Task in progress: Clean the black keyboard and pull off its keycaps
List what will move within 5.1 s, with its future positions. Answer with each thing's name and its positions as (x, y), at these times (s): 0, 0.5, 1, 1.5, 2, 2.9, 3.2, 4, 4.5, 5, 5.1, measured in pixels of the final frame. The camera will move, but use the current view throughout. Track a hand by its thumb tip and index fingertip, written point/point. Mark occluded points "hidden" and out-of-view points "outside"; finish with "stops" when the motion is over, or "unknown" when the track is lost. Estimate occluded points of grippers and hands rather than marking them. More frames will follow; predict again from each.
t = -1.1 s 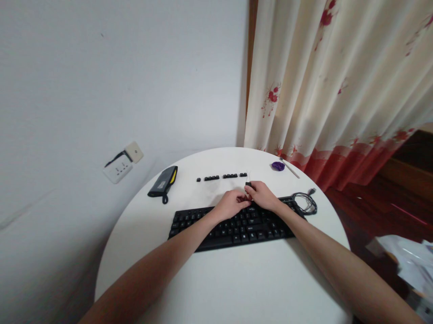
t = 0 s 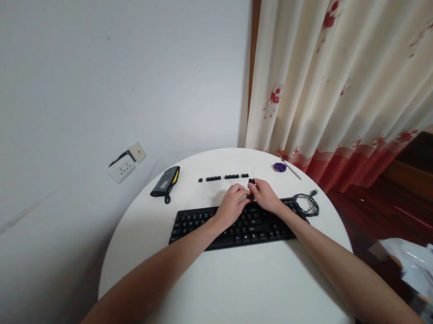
black wire keycap puller: (252, 183) (254, 180) (265, 171) (276, 164) (274, 165) (272, 165) (270, 168) (258, 183) (257, 188) stops
black keycap: (248, 197) (248, 195) (239, 196) (253, 178) (249, 173) stops
left hand: (250, 200)/(253, 196) (250, 198)/(252, 194) (242, 198)/(243, 196) (254, 182)/(255, 180) (253, 177)/(251, 175) (252, 174)/(249, 167) (248, 189)/(249, 185) (255, 204)/(256, 203) stops
right hand: (248, 184)/(251, 191) (251, 181)/(251, 189) (261, 171)/(261, 178) (271, 163)/(270, 171) (270, 164)/(269, 171) (268, 165)/(267, 173) (266, 168)/(266, 175) (255, 187)/(258, 194) (254, 193)/(256, 199) stops

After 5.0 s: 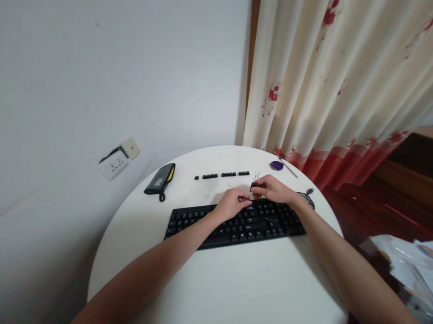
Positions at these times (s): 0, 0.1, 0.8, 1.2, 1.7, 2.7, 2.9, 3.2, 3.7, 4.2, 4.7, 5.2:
black wire keycap puller: (254, 185) (254, 185) (254, 186) (253, 189) (251, 187) (251, 178) (252, 177) (251, 179) (259, 170) (276, 161) stops
black keycap: hidden hidden hidden hidden (250, 200) (247, 192) (248, 191) (248, 193) (245, 190) (251, 178) (255, 173) (251, 170)
left hand: (252, 203)/(252, 203) (251, 203)/(252, 203) (251, 203)/(253, 202) (251, 203)/(252, 202) (251, 201)/(250, 205) (247, 196)/(248, 186) (247, 196)/(251, 188) (249, 197)/(251, 192) (248, 194)/(248, 189) (251, 181)/(252, 179) (255, 177)/(255, 175) (253, 175)/(253, 173)
right hand: (251, 190)/(253, 197) (252, 191)/(254, 197) (251, 192)/(255, 198) (252, 195)/(255, 201) (250, 193)/(255, 199) (248, 181)/(249, 190) (248, 181)/(249, 189) (247, 182)/(250, 192) (254, 172)/(255, 181) (271, 160)/(268, 169) (274, 158)/(270, 167) (273, 158)/(270, 167)

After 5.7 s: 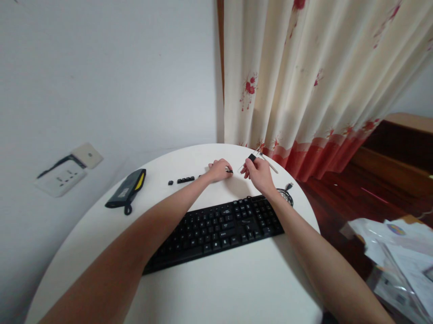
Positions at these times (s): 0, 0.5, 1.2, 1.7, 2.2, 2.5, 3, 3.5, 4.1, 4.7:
black wire keycap puller: (252, 158) (252, 159) (239, 174) (236, 185) (235, 194) (233, 189) (232, 178) (233, 176) (236, 170) (257, 158)
black keycap: hidden hidden hidden hidden hidden (233, 203) (230, 194) (230, 193) (229, 192) (229, 185)
left hand: (232, 174)/(231, 171) (231, 175)/(231, 172) (231, 204)/(232, 199) (237, 205)/(239, 205) (237, 205)/(237, 206) (237, 206)/(238, 206) (233, 198)/(234, 195) (230, 197)/(234, 191) (232, 196)/(233, 191) (231, 188)/(232, 186)
right hand: (246, 159)/(245, 168) (246, 159)/(244, 169) (235, 179)/(237, 183) (233, 193)/(235, 197) (234, 201)/(237, 206) (233, 193)/(239, 198) (230, 182)/(233, 190) (229, 180)/(231, 187) (233, 173)/(235, 180) (253, 156)/(251, 164)

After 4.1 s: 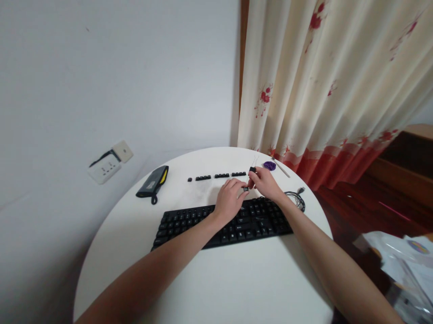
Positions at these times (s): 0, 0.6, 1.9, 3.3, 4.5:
black wire keycap puller: (252, 170) (272, 160) (277, 157) (277, 158) (256, 190)
black keycap: (246, 189) (244, 184) (250, 172) stops
left hand: (248, 193)/(248, 188) (245, 187)/(246, 185) (242, 169)/(241, 165) (252, 175)/(250, 172) (254, 201)/(254, 202)
right hand: (249, 173)/(251, 179) (269, 158)/(266, 165) (273, 156)/(270, 162) (273, 158)/(270, 163) (256, 197)/(255, 201)

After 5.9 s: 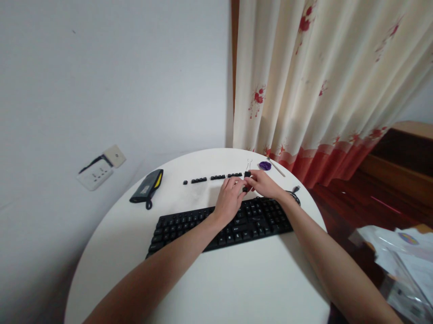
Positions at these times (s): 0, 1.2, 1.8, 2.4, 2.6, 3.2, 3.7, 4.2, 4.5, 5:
black wire keycap puller: (248, 175) (246, 177) (248, 176) (271, 158) (276, 156) (281, 153) (277, 154) (277, 155) (260, 169) (258, 186)
black keycap: (245, 189) (244, 191) (246, 191) (243, 188) (249, 180) (251, 171) stops
left hand: (245, 193)/(248, 186) (244, 196)/(247, 190) (246, 195)/(248, 189) (243, 191)/(244, 188) (250, 185)/(251, 183) (254, 176)/(252, 172) (252, 175)/(250, 172) (249, 171)/(246, 168) (242, 175)/(243, 175) (258, 202)/(256, 200)
right hand: (244, 179)/(244, 183) (243, 182)/(245, 187) (244, 179)/(246, 185) (266, 159)/(263, 164) (272, 155)/(268, 162) (276, 152)/(273, 158) (273, 154)/(270, 160) (272, 155)/(269, 161) (257, 172)/(259, 177) (257, 193)/(257, 196)

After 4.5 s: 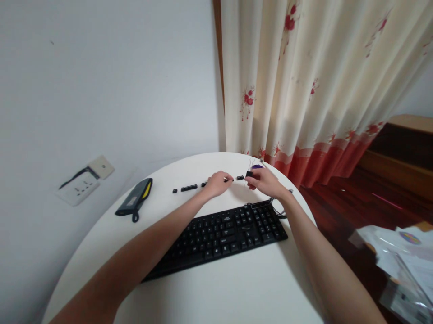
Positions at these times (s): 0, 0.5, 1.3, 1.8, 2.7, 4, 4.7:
black wire keycap puller: (249, 175) (246, 194) (243, 188) (243, 178) (270, 159) (269, 160) (248, 173)
black keycap: hidden hidden (241, 204) (237, 196) (247, 185) (247, 176) hidden
left hand: (232, 182)/(234, 181) (249, 210)/(247, 207) (248, 207)/(248, 206) (241, 198)/(244, 192) (248, 189)/(247, 186) (221, 165)/(221, 166) (163, 231)/(170, 224)
right hand: (246, 179)/(248, 184) (246, 201)/(246, 205) (239, 192)/(245, 198) (238, 182)/(240, 187) (267, 158)/(261, 164) (265, 158)/(259, 167) (243, 173)/(242, 182)

